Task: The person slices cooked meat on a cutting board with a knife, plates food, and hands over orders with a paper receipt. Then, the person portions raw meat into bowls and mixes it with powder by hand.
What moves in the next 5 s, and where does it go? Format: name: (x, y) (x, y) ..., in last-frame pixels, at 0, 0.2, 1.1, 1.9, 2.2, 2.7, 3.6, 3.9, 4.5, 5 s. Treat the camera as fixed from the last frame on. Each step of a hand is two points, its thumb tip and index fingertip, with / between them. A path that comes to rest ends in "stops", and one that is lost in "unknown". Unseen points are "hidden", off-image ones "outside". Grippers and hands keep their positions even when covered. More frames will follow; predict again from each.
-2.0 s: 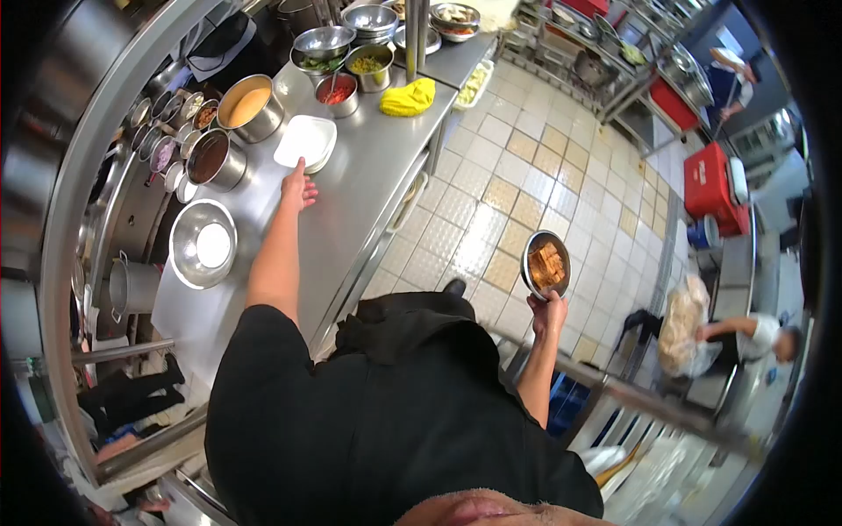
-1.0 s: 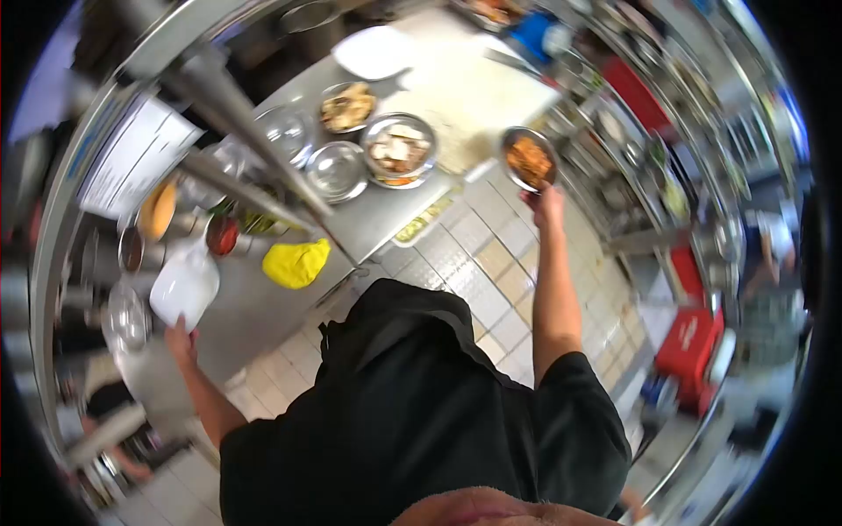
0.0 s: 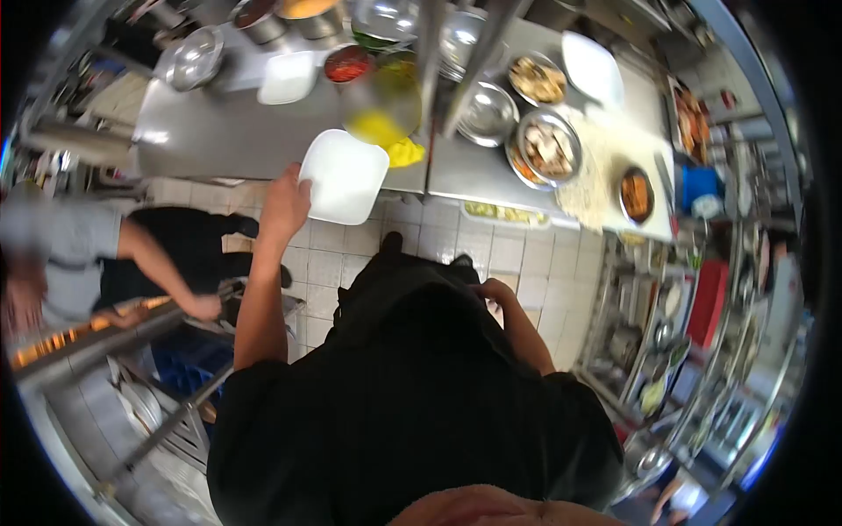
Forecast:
small steel bowl: (635, 195) (635, 195) (635, 195) (670, 194) (680, 188) (610, 137) (467, 44) stops
block of roasted pork: (635, 196) (635, 196) (635, 196) (664, 203) (656, 200) stops
small white square dish: (343, 176) (452, 220) (651, 197) (655, 153) stops
left hand: (308, 183)/(303, 176) (422, 203)/(421, 197) (645, 181)/(641, 176) (649, 152)/(636, 152) (639, 214)/(636, 209) (543, 243)/(539, 235) (473, 287)/(462, 295) (512, 255)/(497, 249) (493, 278)/(478, 274) (553, 281)/(534, 278)
right hand: (468, 285)/(478, 287) (508, 286)/(505, 287) (630, 278)/(621, 275) (684, 219)/(691, 209) (695, 208)/(703, 197) (638, 176)/(631, 171) (610, 223)/(596, 215) (602, 257)/(595, 251) (607, 276)/(603, 271) (680, 255)/(678, 254)

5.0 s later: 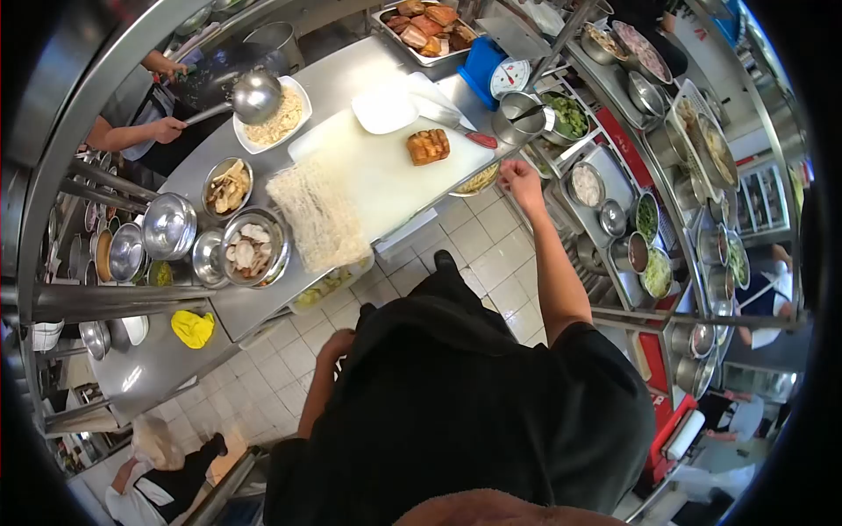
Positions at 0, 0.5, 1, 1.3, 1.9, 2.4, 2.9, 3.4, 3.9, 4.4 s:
block of roasted pork: (428, 146) (427, 147) (425, 164) (425, 163) (425, 164) (424, 161) (423, 162) (427, 158) (423, 158) (429, 154)
large knife with red handle: (451, 121) (451, 115) (467, 167) (463, 149) (442, 171) (434, 146) (439, 147) (426, 157) (446, 144) (437, 151)
left hand: (364, 333)/(357, 336) (418, 150)/(401, 149) (429, 174)/(413, 176) (424, 175)/(415, 180) (422, 176)/(411, 178) (427, 170)/(405, 165) (425, 171)/(407, 161) (432, 166)/(415, 156) (433, 158)/(415, 149) (437, 157)/(420, 147)
right hand: (501, 169)/(500, 168) (485, 144)/(486, 133) (503, 199)/(502, 197) (498, 188)/(497, 185) (478, 186)/(480, 194) (473, 170)/(481, 183) (478, 169)/(488, 181) (462, 171)/(470, 181) (485, 163)/(490, 179) (472, 167)/(476, 176)

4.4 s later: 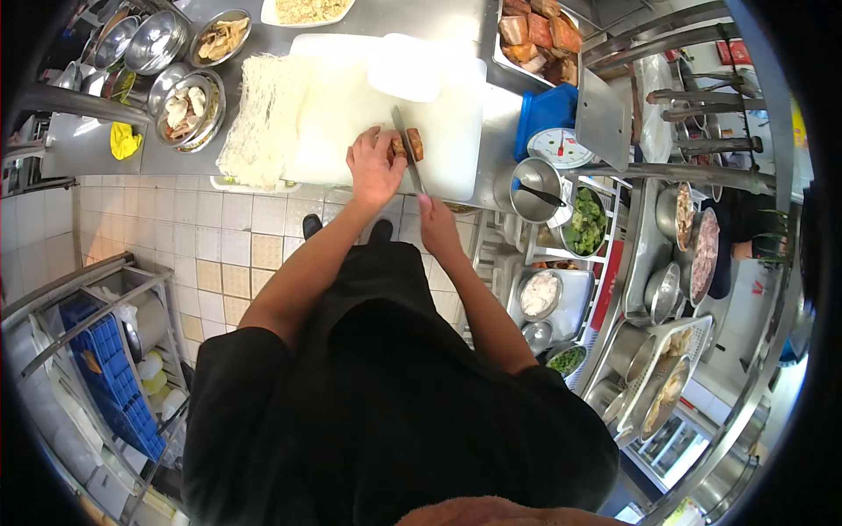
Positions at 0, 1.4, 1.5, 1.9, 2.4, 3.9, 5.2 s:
block of roasted pork: (408, 145) (366, 150) stops
small white square dish: hidden (88, 108) (88, 108) (88, 108) (88, 108) (96, 99) outside
large knife with red handle: (408, 151) (437, 121) stops
large white serving plate: (309, 8) (309, 8) outside outside outside (158, 208) (340, 219)
left hand: (401, 157)/(395, 134) (290, 197)/(301, 166) (223, 224)/(236, 203) (202, 280)/(218, 292) (134, 196)/(145, 203) (88, 111)/(90, 112) (286, 8)/(294, 6)
right hand: (424, 196)/(425, 206) (330, 21)/(339, 26) (330, 15)/(336, 18) (328, 17)/(330, 10) (276, 16)/(287, 10) (180, 267)/(194, 245) (329, 285)/(345, 269)

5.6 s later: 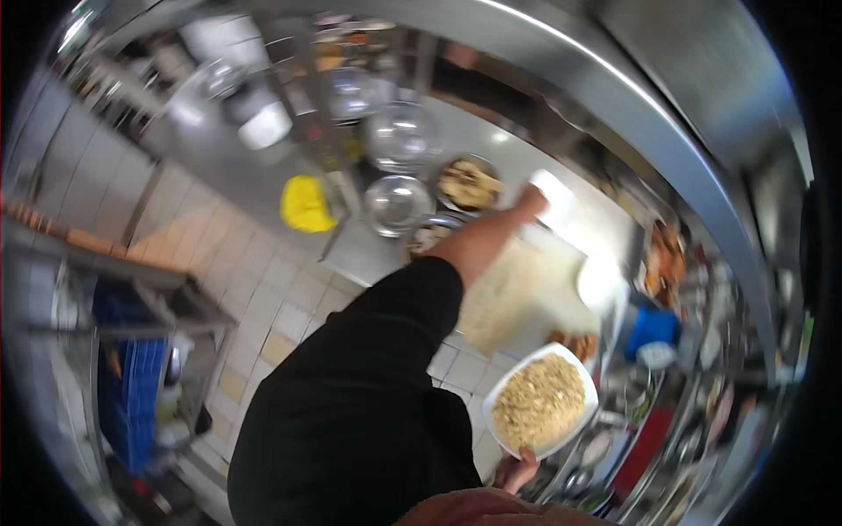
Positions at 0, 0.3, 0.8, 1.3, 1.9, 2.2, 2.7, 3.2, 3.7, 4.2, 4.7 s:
large white serving plate: (541, 402) (510, 398) (252, 254) (127, 179) (107, 138) (112, 101) (109, 78) (110, 73) (109, 58) hidden hidden
left hand: (531, 212)/(529, 208) (467, 278)/(490, 252) (169, 258)/(169, 235) (110, 207)/(116, 198) (98, 160)/(103, 154) (103, 119)/(108, 116) (104, 89)/(107, 87) (111, 80)/(112, 81) (116, 60)/(115, 59) (120, 56)/(121, 53) (125, 142)/(125, 143)
right hand: (522, 452)/(532, 433) (492, 461)/(499, 438) (262, 306)/(276, 287) (144, 181)/(152, 179) (110, 137)/(114, 138) (117, 96)/(117, 103) (141, 90)/(144, 94) (139, 112)/(142, 116) (126, 122)/(129, 126) (108, 169)/(111, 173) (100, 209)/(103, 212)

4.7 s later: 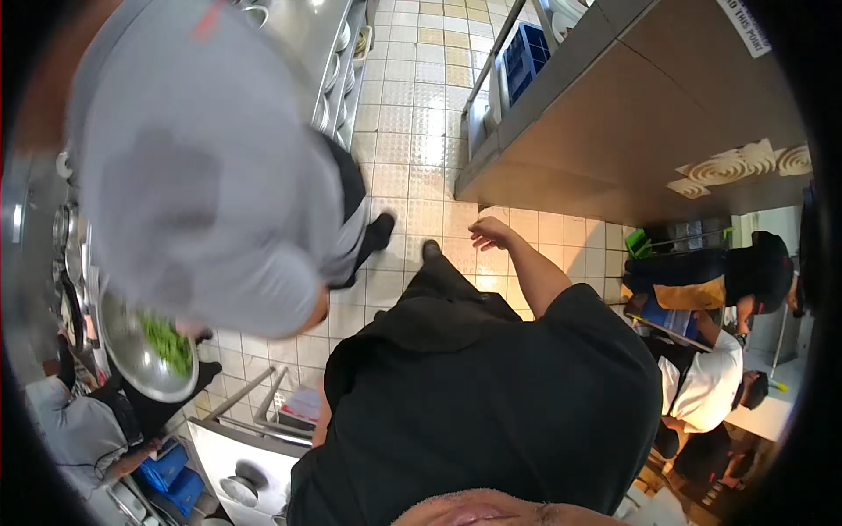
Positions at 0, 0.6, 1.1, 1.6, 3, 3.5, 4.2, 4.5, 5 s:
left hand: (332, 353)/(336, 359) (354, 242)/(357, 250) outside outside outside outside stops
right hand: (469, 229)/(469, 232) (455, 102)/(452, 110) (473, 74)/(469, 80) outside outside outside outside outside outside

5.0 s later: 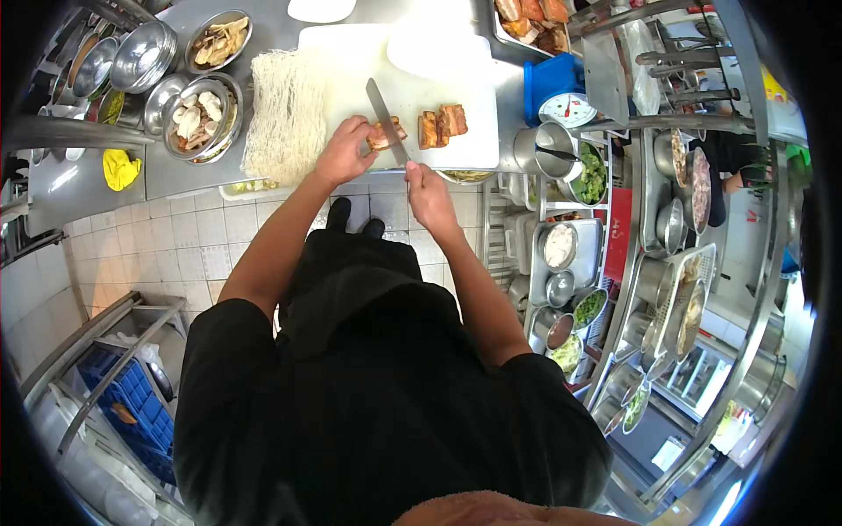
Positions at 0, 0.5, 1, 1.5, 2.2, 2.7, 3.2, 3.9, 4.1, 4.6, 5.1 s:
large knife with red handle: (388, 122) (378, 127) (410, 119) (404, 132) (452, 114) (474, 171) (453, 150) (419, 138) (411, 122) (420, 154) (442, 129)
slice of roasted pork: (387, 134) (387, 133) (388, 131) (389, 132) (384, 121) (360, 103) stops
left hand: (375, 154)/(373, 135) (373, 151)/(371, 138) (386, 148)/(385, 116) (391, 140)/(390, 127) (401, 141)/(397, 127) (435, 139)/(417, 126) (405, 140)/(407, 125) (409, 155)/(411, 135) (409, 156)/(411, 138) (405, 154)/(405, 140) (410, 151)/(410, 132)
right hand: (413, 163)/(412, 179) (398, 160)/(397, 174) (433, 161)/(428, 181) (423, 169)/(425, 182) (472, 166)/(452, 185) (484, 221)/(467, 234) (468, 190)/(458, 209) (440, 173)/(442, 183) (437, 157)/(437, 170) (443, 194)/(443, 209) (462, 173)/(456, 189)

